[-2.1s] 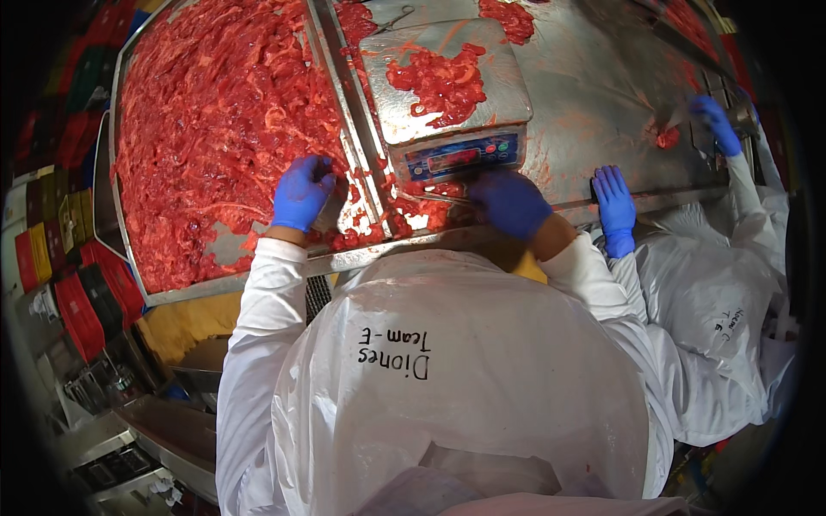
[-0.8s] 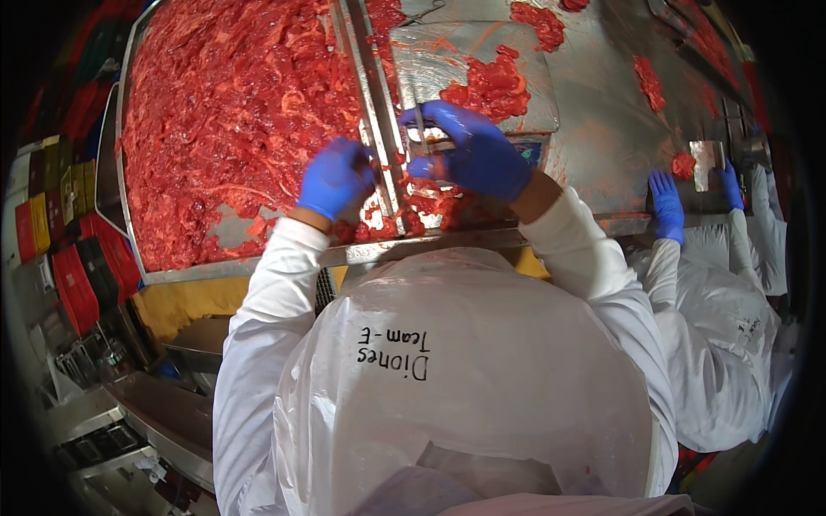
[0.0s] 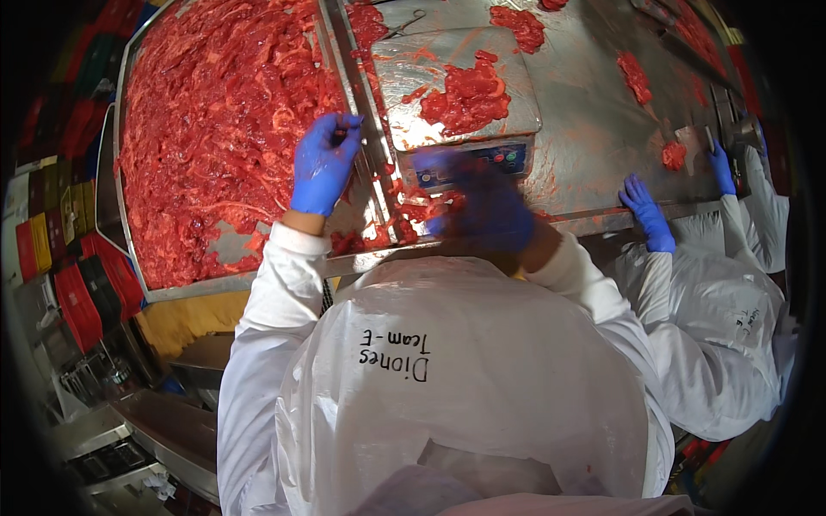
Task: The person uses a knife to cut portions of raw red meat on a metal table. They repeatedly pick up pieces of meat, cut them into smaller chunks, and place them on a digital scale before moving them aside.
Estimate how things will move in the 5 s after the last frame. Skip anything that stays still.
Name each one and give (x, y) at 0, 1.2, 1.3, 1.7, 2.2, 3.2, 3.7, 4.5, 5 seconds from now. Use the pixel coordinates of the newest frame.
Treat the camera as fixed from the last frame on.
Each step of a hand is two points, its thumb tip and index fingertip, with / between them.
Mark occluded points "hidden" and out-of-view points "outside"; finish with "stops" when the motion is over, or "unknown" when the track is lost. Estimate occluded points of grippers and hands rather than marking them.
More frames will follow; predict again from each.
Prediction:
metal scissors: hidden (529, 190) (528, 190) (537, 176) (507, 122) (498, 117) (482, 132) (449, 137) (417, 217)
portion of raw red meat: hidden hidden hidden (455, 84) (470, 83) (475, 78) (476, 83) (468, 84) (468, 84)
left hand: (361, 138)/(362, 123) (366, 229)/(368, 213) (358, 212)/(363, 196) (436, 82)/(437, 44) (402, 121)/(396, 115) (446, 119)/(444, 109) (449, 124)/(442, 113) (417, 143)/(411, 131) (316, 164)/(312, 154)
right hand: (436, 216)/(431, 166) (512, 209)/(527, 178) (510, 210)/(526, 179) (515, 195)/(524, 178) (495, 157)/(497, 160) (512, 154)/(496, 152) (508, 151)/(480, 159) (462, 148)/(450, 162) (443, 230)/(442, 230)

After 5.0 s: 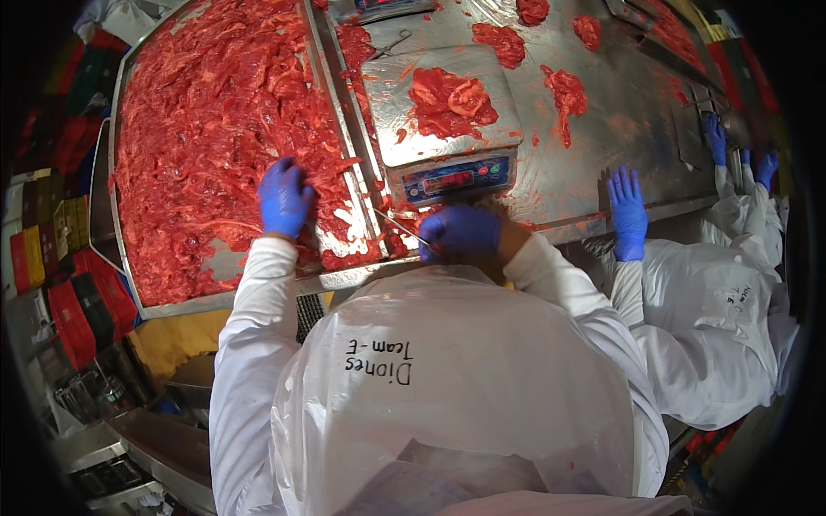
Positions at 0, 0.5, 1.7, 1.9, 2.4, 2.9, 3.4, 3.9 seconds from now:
metal scissors: (407, 231) (469, 98) (431, 150) (427, 170) (510, 116) (487, 216) (481, 203) (483, 202)
portion of raw red meat: (450, 102) (455, 97) (456, 107) (456, 107) (544, 92) (548, 102) stops
portion of raw red meat: hidden hidden hidden hidden hidden (369, 152) (437, 106) (441, 106)
left hand: (308, 183)/(304, 173) (419, 112)/(429, 74) (386, 154)/(379, 147) (319, 190)/(312, 183) (322, 201)/(306, 180) (367, 172)/(366, 158) (331, 154)/(330, 143) (400, 139)/(403, 125)
right hand: (432, 243)/(431, 242) (462, 139)/(459, 120) (439, 172)/(433, 180) (425, 210)/(422, 205) (490, 108)/(517, 83) (479, 233)/(490, 213) stops

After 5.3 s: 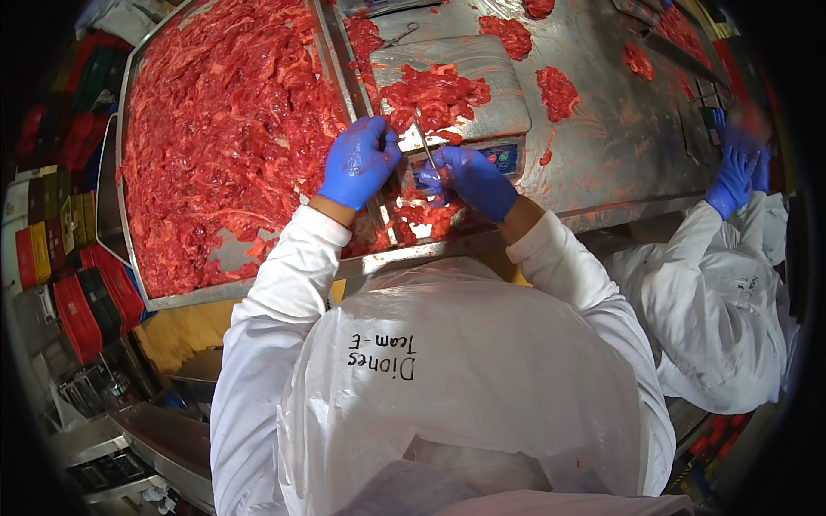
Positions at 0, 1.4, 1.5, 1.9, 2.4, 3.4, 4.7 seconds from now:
metal scissors: (427, 152) (427, 238) (430, 225) (445, 169) (425, 140) (493, 196) (492, 86)
portion of raw red meat: (436, 97) (436, 97) (436, 97) (434, 97) (444, 93) (444, 93) (459, 89)
left hand: (392, 144)/(386, 137) (301, 185)/(297, 174) (295, 177)/(287, 168) (397, 124)/(383, 117) (394, 151)/(386, 150) (348, 185)/(343, 173) (433, 124)/(432, 113)
right hand: (427, 165)/(427, 175) (436, 238)/(432, 233) (481, 203)/(470, 200) (452, 169)/(446, 171) (433, 155)/(426, 166) (490, 211)/(488, 207) (465, 128)/(466, 120)

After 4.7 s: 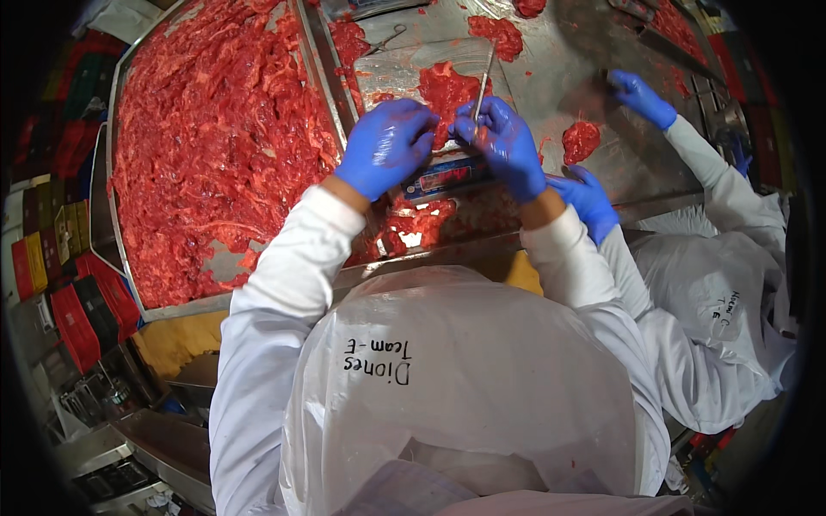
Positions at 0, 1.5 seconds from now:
metal scissors: (483, 90) (438, 154)
left hand: (422, 129)/(421, 118) (384, 155)/(377, 148)
right hand: (454, 135)/(456, 126) (433, 181)/(424, 177)

